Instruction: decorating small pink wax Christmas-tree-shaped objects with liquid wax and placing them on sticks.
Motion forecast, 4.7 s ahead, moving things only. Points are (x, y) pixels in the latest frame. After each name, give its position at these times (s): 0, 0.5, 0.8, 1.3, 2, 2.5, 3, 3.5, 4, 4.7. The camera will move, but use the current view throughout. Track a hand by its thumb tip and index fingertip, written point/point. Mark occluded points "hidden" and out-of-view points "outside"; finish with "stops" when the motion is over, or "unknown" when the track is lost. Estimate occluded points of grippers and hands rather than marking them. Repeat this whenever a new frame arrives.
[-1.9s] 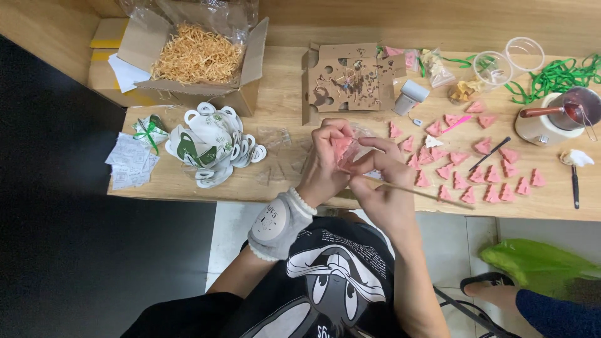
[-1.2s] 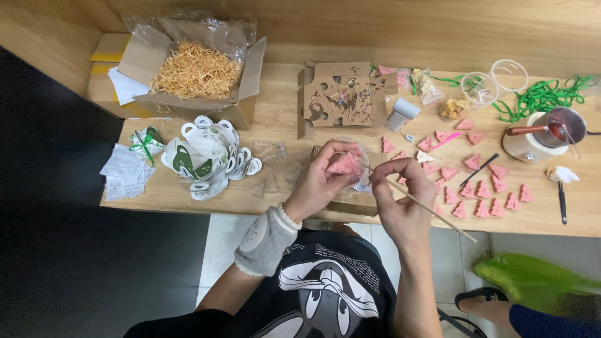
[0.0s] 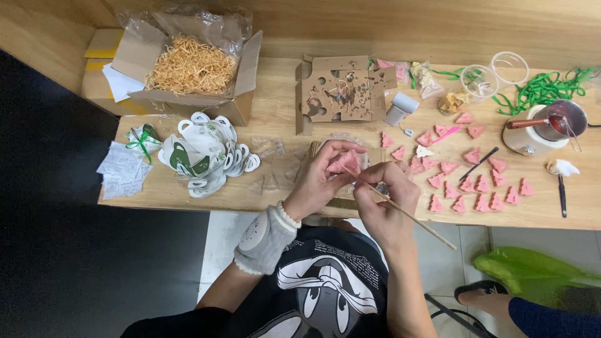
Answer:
pink wax Christmas tree: (345, 163) (345, 162) (345, 165) (347, 167) (318, 152) (310, 155) (346, 163) stops
thin wooden stick: (400, 208) (381, 209) (385, 211) (381, 207) (459, 168) (369, 165) (381, 182) (365, 174) stops
metal fork: (371, 188) (371, 188) (371, 188) (371, 188) (371, 188) (371, 188) (371, 188) (375, 205) (411, 197) (400, 182)
left hand: (358, 177)/(357, 148) (356, 176)/(358, 149) (356, 179)/(359, 151) (354, 180)/(365, 155) (331, 170)/(333, 140) (317, 168)/(318, 137) (346, 182)/(348, 152) (341, 180)/(341, 147) (344, 185)/(346, 145) (343, 180)/(343, 140)
right hand: (366, 182)/(367, 181) (351, 185)/(355, 182) (353, 186)/(356, 184) (354, 185)/(357, 183) (431, 161)/(431, 159) (366, 174)/(375, 175) (379, 193)/(390, 209) (393, 200)/(388, 208) (427, 180)/(426, 191) (408, 162)/(406, 174)

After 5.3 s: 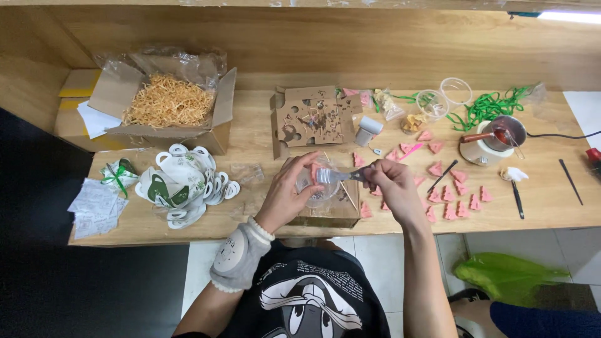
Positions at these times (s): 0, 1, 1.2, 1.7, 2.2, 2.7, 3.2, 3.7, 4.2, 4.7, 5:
metal fork: (345, 176) (363, 175) (360, 173) (357, 169) (366, 179) (364, 183) (365, 183) (366, 181) (356, 182) (352, 185) (355, 179)
left hand: (323, 189)/(319, 150) (311, 179)/(329, 160) (312, 179)/(330, 164) (315, 182)/(325, 169) (308, 188)/(323, 169) (310, 186)/(324, 172) (311, 185)/(326, 173) (309, 185)/(322, 170) (321, 191)/(322, 172) (322, 193)/(314, 185) (324, 194)/(316, 184)
right hand: (373, 170)/(375, 181) (388, 162)/(387, 175) (385, 162)/(391, 175) (375, 157)/(381, 170) (388, 168)/(385, 178) (385, 174)/(383, 182) (381, 172)/(380, 182) (388, 172)/(392, 184) (382, 177)/(387, 194) (374, 181)/(371, 192) (382, 170)/(383, 188)

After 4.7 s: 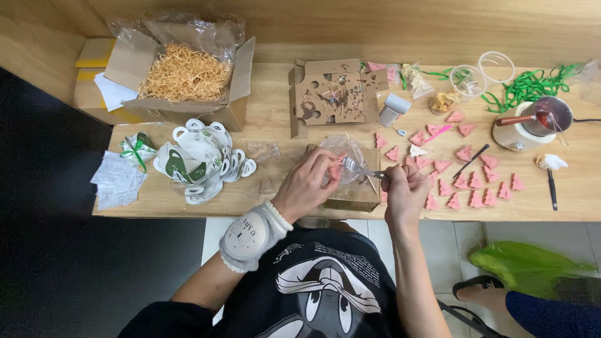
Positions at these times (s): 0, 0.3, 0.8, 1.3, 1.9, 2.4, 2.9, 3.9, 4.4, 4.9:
pink wax Christmas tree: (335, 169) (338, 167) (337, 161) (335, 155) (333, 159) (331, 159) (338, 163) (339, 162) (335, 159) (332, 158)
thin wooden stick: (362, 164) (362, 164) (362, 164) (362, 164) (362, 164) (419, 151) (374, 201) (380, 190) (382, 196) (401, 190)
metal fork: (370, 172) (375, 165) (377, 160) (384, 170) (370, 184) stops
left hand: (338, 179)/(329, 170) (340, 179)/(332, 168) (341, 177)/(330, 156) (338, 173)/(333, 146) (334, 174)/(327, 146) (337, 172)/(322, 154) (344, 178)/(335, 152) (343, 177)/(336, 155) (346, 170)/(329, 151) (340, 171)/(327, 149)
right hand: (394, 167)/(390, 178) (403, 155)/(404, 176) (408, 145)/(410, 168) (409, 162)/(403, 179) (372, 168)/(382, 173) (396, 155)/(399, 155) (354, 174)/(359, 176) (360, 167)/(364, 170) (359, 174)/(361, 173) (376, 165)/(378, 161)

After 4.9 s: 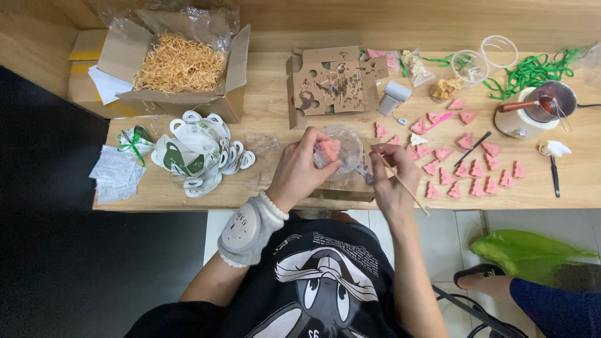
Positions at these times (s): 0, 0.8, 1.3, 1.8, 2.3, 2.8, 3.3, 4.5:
pink wax Christmas tree: (330, 149) (315, 147) (317, 146) (323, 145) (333, 144) (326, 148) (331, 154) (332, 153)
thin wooden stick: (400, 181) (361, 158) stops
thin black paintbrush: (472, 149) (472, 149) (472, 149) (474, 145) (508, 164) (385, 142) (394, 141) (389, 150)
left hand: (338, 163)/(324, 140) (316, 162)/(309, 133) (318, 162)/(301, 128) (324, 159)/(309, 129) (330, 161)/(323, 126) (330, 166)/(328, 129) (323, 165)/(331, 140) (322, 165)/(330, 143)
right hand: (374, 155)/(376, 152) (389, 170)/(393, 172) (470, 155)/(473, 157) (454, 157)/(465, 168) (522, 179)/(519, 178) (395, 133)/(401, 133) (388, 135)/(392, 137) (380, 150)/(377, 151)

